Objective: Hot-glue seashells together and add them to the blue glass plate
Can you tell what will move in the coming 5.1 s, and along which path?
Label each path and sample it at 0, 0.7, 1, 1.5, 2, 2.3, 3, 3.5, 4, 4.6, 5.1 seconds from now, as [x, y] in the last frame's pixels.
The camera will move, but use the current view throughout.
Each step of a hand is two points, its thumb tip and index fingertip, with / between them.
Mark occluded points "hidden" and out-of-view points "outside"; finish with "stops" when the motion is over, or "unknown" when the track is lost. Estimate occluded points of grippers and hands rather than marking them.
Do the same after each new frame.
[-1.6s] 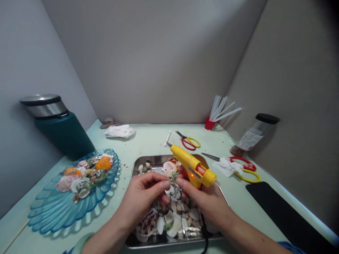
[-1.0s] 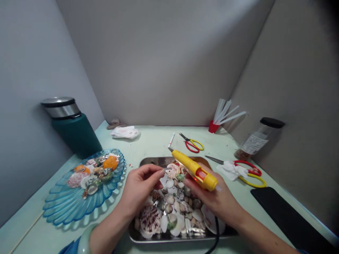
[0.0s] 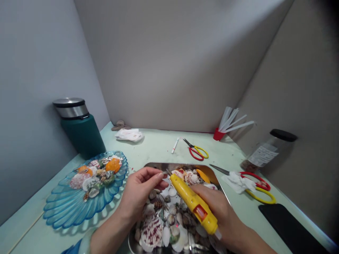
right hand: [194, 210]/[188, 199] [192, 214]/[187, 202] [191, 212]/[187, 200] [192, 211]/[189, 204] [191, 209]/[187, 202] [192, 208]/[188, 202] [190, 209]/[187, 202] [188, 212]/[186, 207] [190, 210]/[188, 206] [192, 208]/[188, 200] [189, 211]/[187, 208]

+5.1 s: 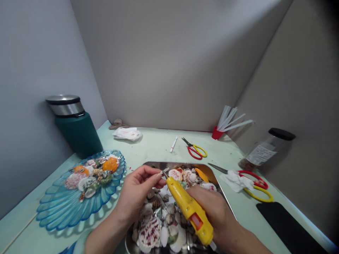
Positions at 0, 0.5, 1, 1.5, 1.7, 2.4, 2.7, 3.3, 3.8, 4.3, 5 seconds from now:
right hand: [187, 211]/[186, 208] [188, 211]/[186, 205] [187, 211]/[185, 205] [187, 210]/[185, 205] [188, 209]/[185, 200] [188, 211]/[185, 201] [187, 212]/[185, 206] [188, 210]/[185, 204] [189, 207]/[186, 199] [188, 213]/[184, 204] [187, 210]/[184, 203]

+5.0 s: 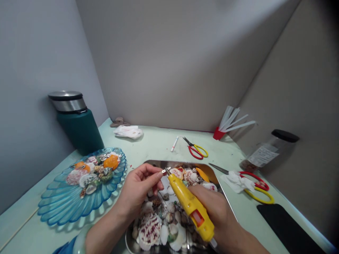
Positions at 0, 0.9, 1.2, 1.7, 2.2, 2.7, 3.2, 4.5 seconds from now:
yellow hot glue gun: [189, 204] [202, 166] [202, 168] [202, 166] [197, 167] [194, 167] [191, 171] [187, 173]
small silver metal clip: [165, 171] [176, 181] [177, 180] [184, 180] [181, 180] [179, 183] [176, 185] [177, 188]
left hand: [163, 172]/[162, 174] [172, 181]/[171, 183] [176, 185]/[173, 187] [167, 199]/[172, 202] [172, 184]/[174, 180] [172, 185]/[172, 181] [172, 185]/[172, 181] [177, 190]/[172, 187]
right hand: [188, 209]/[185, 203] [182, 180]/[184, 169] [180, 179]/[182, 168] [184, 178]/[185, 169] [182, 178]/[181, 170] [180, 181]/[179, 173] [181, 185]/[179, 177] [180, 189]/[179, 179]

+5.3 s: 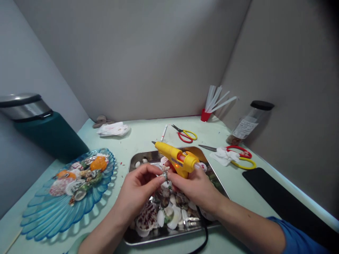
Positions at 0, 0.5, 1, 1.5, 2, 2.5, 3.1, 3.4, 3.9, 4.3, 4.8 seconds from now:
small silver metal clip: [167, 176] [167, 176] [163, 172] [163, 175] [163, 172] [162, 169] [162, 171] stops
left hand: [166, 177]/[162, 176] [164, 177]/[163, 177] [161, 172]/[158, 171] [161, 174]/[163, 174] [164, 175]/[164, 173] [161, 171]/[166, 169] [163, 173]/[167, 170] [163, 173]/[168, 170] [160, 171]/[167, 165] [160, 171]/[168, 165] [162, 173]/[167, 166]
right hand: [168, 174]/[166, 165] [168, 174]/[166, 166] [166, 171]/[167, 165] [166, 173]/[167, 166] [168, 172]/[169, 168] [169, 171]/[168, 164] [167, 174]/[169, 167] [167, 175]/[170, 170] stops

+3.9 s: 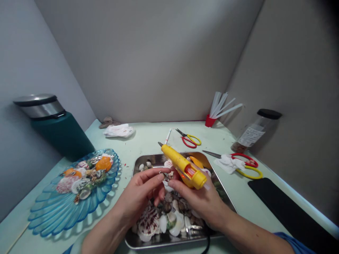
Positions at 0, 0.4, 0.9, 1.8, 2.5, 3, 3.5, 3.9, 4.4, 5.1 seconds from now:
small silver metal clip: [166, 174] [166, 175] [166, 176] [165, 177] [167, 177] [168, 181] [167, 179] stops
left hand: [165, 175]/[172, 169] [166, 175]/[173, 169] [167, 177]/[172, 170] [166, 177]/[172, 170] [171, 180]/[173, 171] [172, 183]/[173, 174] [170, 181]/[172, 173] stops

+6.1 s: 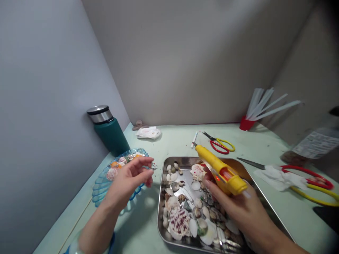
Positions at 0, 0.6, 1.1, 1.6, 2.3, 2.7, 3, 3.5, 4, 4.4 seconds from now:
small silver metal clip: [153, 167] [192, 188] [192, 190] [192, 188] [193, 190] [191, 189] stops
small green-gray speckled seashell: [155, 166] [197, 184] [197, 185] [197, 188] [198, 190] [197, 188] stops
left hand: [153, 169]/[153, 160] [199, 194]/[195, 180] [199, 196]/[196, 181] [198, 196]/[197, 182] [199, 197]/[200, 184] [198, 196]/[197, 183] [198, 196]/[197, 182] [199, 197]/[201, 183] [198, 197]/[194, 183] [198, 197]/[197, 183]
right hand: [207, 183]/[206, 172] [203, 188]/[203, 182] [203, 189]/[202, 184] [203, 190]/[202, 181] [203, 190]/[202, 184] [202, 185]/[201, 180] [202, 187]/[200, 182] [202, 188]/[200, 182] [202, 189]/[200, 181] [202, 190]/[199, 177]

